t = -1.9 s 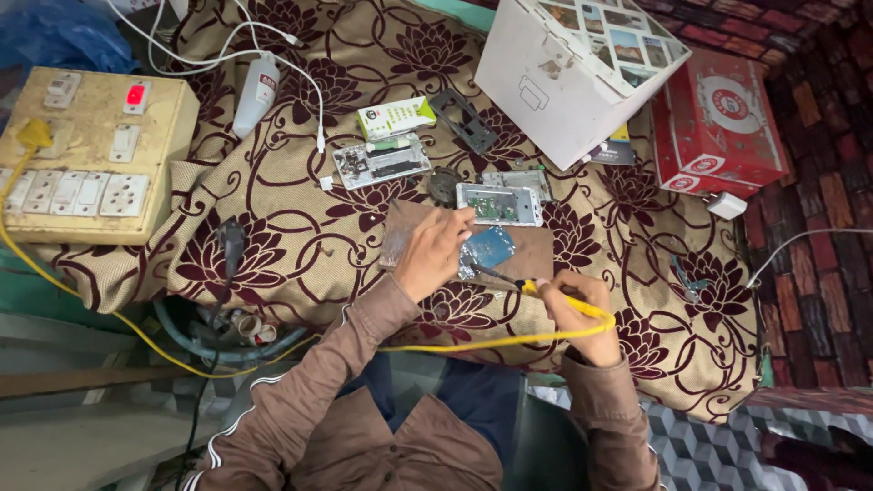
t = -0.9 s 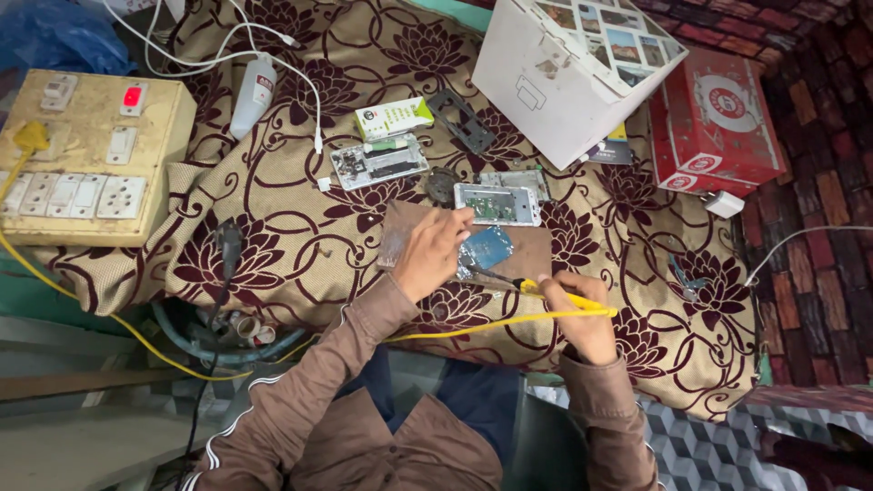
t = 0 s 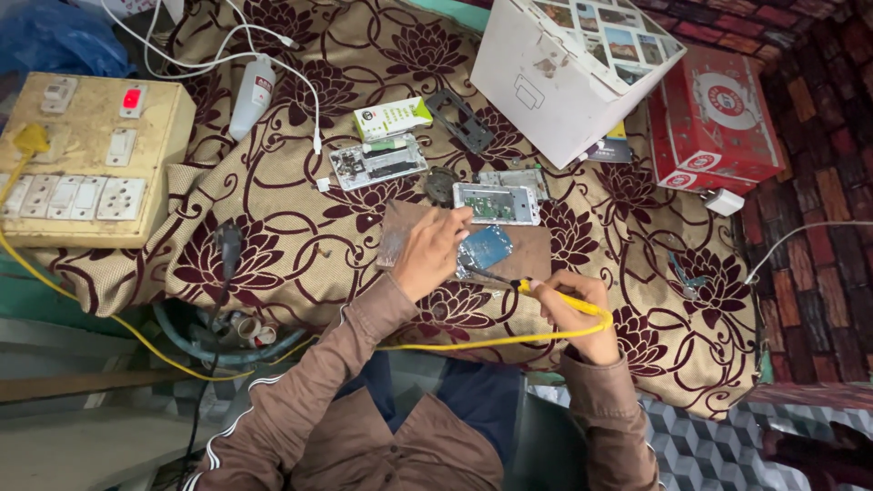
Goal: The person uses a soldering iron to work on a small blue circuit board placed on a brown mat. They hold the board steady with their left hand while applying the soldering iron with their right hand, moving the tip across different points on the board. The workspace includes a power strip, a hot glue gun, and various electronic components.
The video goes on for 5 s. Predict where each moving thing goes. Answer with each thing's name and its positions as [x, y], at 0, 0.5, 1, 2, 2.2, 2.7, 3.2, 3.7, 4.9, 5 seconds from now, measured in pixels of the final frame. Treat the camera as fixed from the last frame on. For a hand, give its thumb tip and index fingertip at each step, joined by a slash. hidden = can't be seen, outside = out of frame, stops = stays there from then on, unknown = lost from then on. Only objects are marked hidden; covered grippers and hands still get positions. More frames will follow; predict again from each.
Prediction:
yellow soldering iron: [528, 286] [519, 285] [548, 301] [521, 305] [514, 308] [515, 304] [522, 303] [519, 305] [506, 318] [500, 319]
right hand: [536, 285]/[536, 299] [525, 300]/[523, 295] [552, 318]/[554, 302] [533, 306]/[530, 320] [518, 321]/[517, 315] [527, 309]/[527, 321] [533, 305]/[532, 313] [526, 318]/[525, 317] [512, 329]/[513, 325] [501, 331]/[506, 331]

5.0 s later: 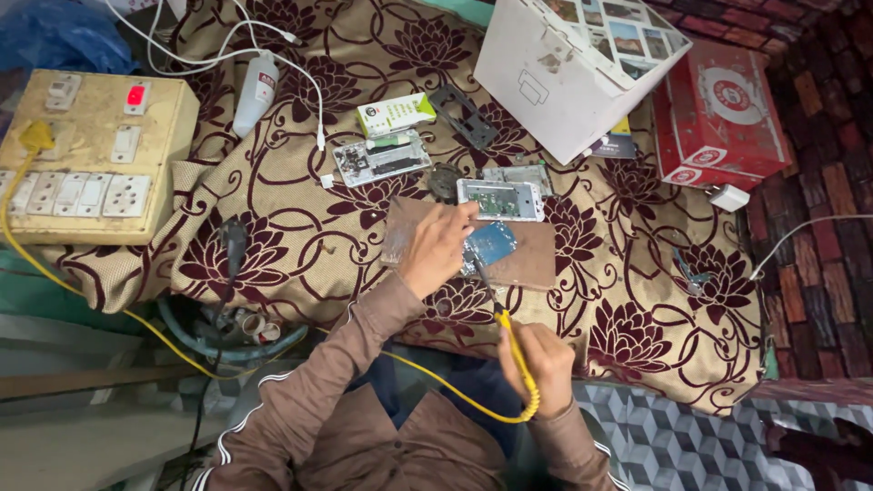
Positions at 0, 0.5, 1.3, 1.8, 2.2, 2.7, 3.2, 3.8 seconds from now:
yellow soldering iron: [503, 318] [493, 321] [534, 282] [543, 256] [541, 261] [542, 261] [541, 266] [536, 260]
right hand: [505, 330]/[510, 330] [488, 335]/[493, 333] [545, 288]/[547, 300] [560, 247]/[556, 261] [552, 266]/[554, 275] [553, 258]/[555, 273] [551, 274]/[555, 280] [545, 259]/[551, 276]

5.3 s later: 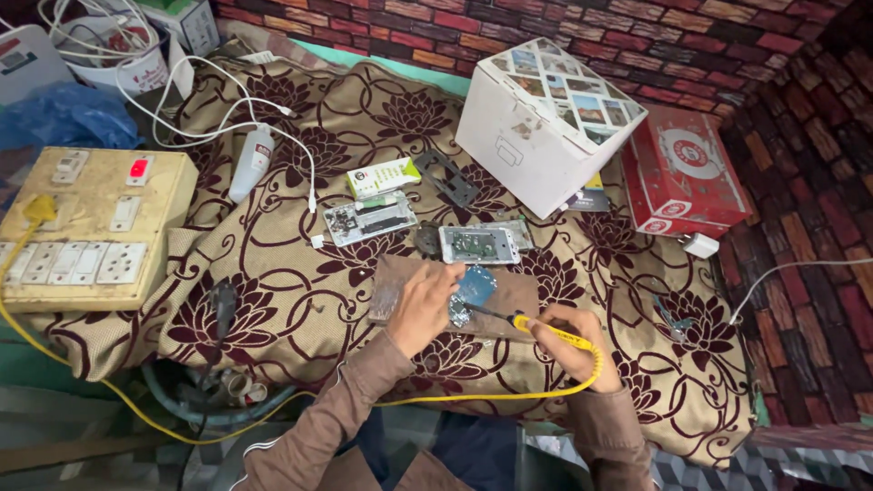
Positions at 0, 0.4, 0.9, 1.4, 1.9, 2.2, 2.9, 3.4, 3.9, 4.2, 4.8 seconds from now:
yellow soldering iron: [524, 323] [520, 322] [528, 328] [527, 342] [516, 342] [500, 359] [475, 371] [473, 370] [476, 370] [499, 350] [511, 328]
right hand: [533, 326]/[538, 340] [529, 330]/[532, 338] [539, 336]/[540, 345] [541, 350]/[539, 353] [528, 347]/[527, 355] [501, 365]/[507, 375] [470, 388]/[479, 389] [466, 383]/[475, 389] [472, 383]/[482, 392] [505, 358]/[512, 370] [518, 336]/[522, 337]

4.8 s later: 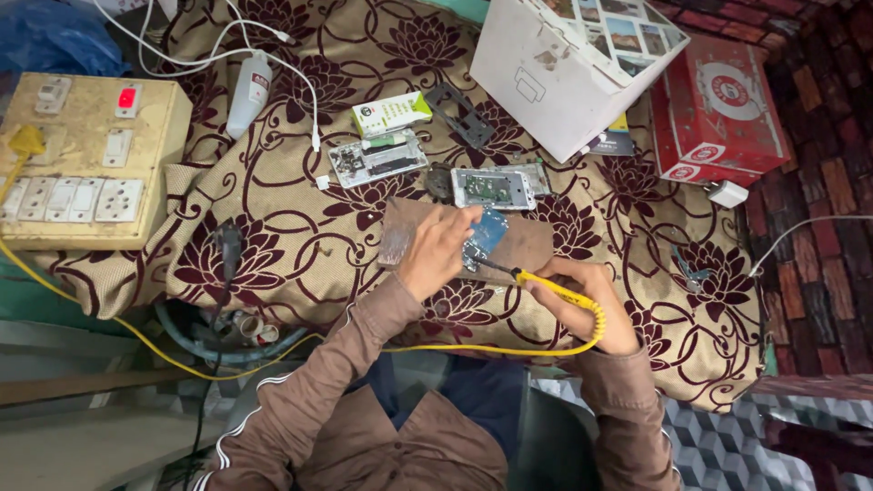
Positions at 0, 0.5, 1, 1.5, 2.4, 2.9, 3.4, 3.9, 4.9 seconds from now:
yellow soldering iron: [525, 278] [544, 274] [542, 287] [536, 293] [531, 283] [534, 281] [543, 271] [540, 271] [532, 270]
right hand: [532, 287]/[536, 288] [564, 270]/[559, 286] [555, 295]/[553, 294] [548, 299]/[547, 294] [540, 289]/[545, 298] [542, 290]/[546, 298] [556, 274]/[557, 294] [548, 270]/[553, 286] [546, 274]/[544, 277]

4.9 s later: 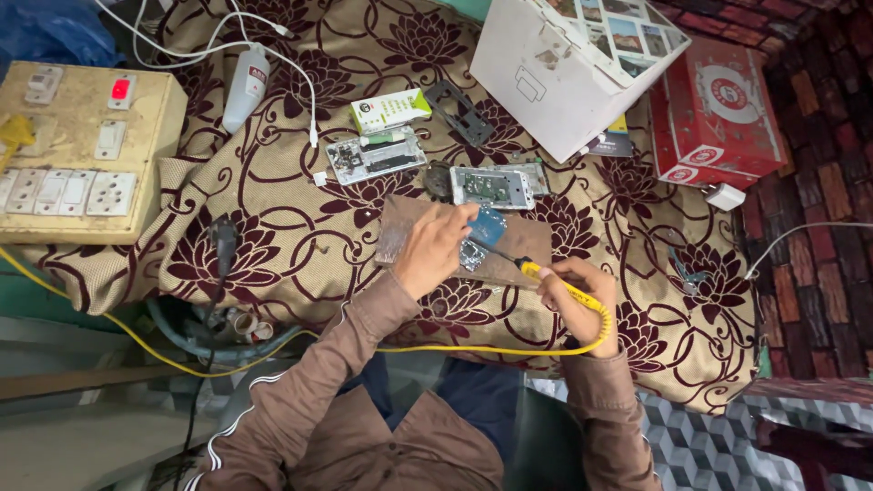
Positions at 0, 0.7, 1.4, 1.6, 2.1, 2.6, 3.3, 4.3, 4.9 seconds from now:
yellow soldering iron: [531, 270] [552, 275] [540, 289] [534, 293] [527, 292] [529, 293] [529, 284] stops
right hand: [544, 274]/[542, 277] [565, 281]/[561, 282] [553, 295]/[549, 294] [547, 299]/[544, 297] [537, 307]/[539, 299] [541, 302]/[539, 306] [538, 290]/[542, 298] [536, 289]/[535, 292] [541, 280]/[545, 295]

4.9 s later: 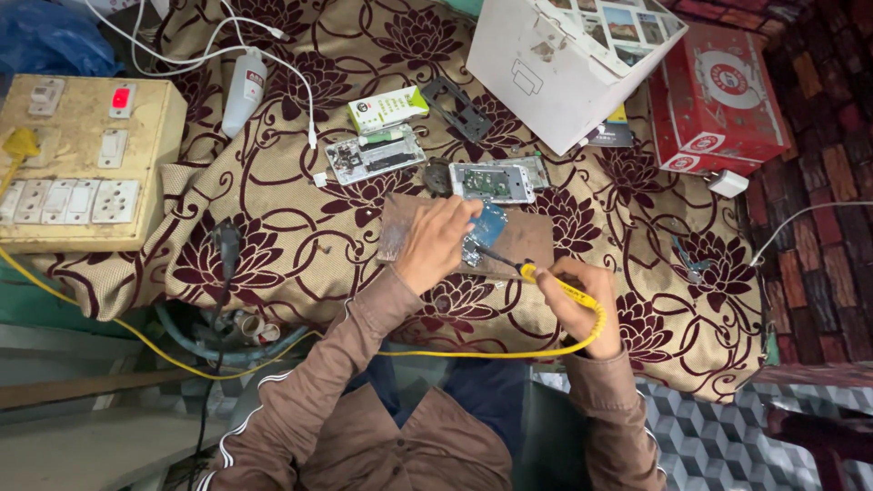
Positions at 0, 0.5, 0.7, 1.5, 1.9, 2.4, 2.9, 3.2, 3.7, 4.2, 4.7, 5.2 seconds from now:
yellow soldering iron: [529, 273] [517, 287] [515, 288] [505, 275] [500, 282] [500, 286] [503, 265] stops
left hand: [463, 225]/[479, 206] [467, 224]/[476, 208] [468, 223]/[476, 205] [465, 225]/[478, 204] [466, 223]/[475, 205] [468, 224]/[476, 205] [466, 223]/[476, 203] [468, 223]/[477, 206] [468, 222]/[478, 203] [467, 215]/[471, 191] [456, 214]/[454, 185] [460, 218]/[460, 188]
right hand: [539, 274]/[544, 289] [523, 300]/[530, 293] [520, 304]/[524, 292] [505, 282]/[518, 292] [499, 294]/[514, 298] [497, 298]/[508, 300] [504, 270]/[512, 272] [499, 276]/[509, 277] [503, 262]/[510, 263] [497, 275]/[511, 282] [497, 278]/[512, 284] [500, 278]/[508, 277]

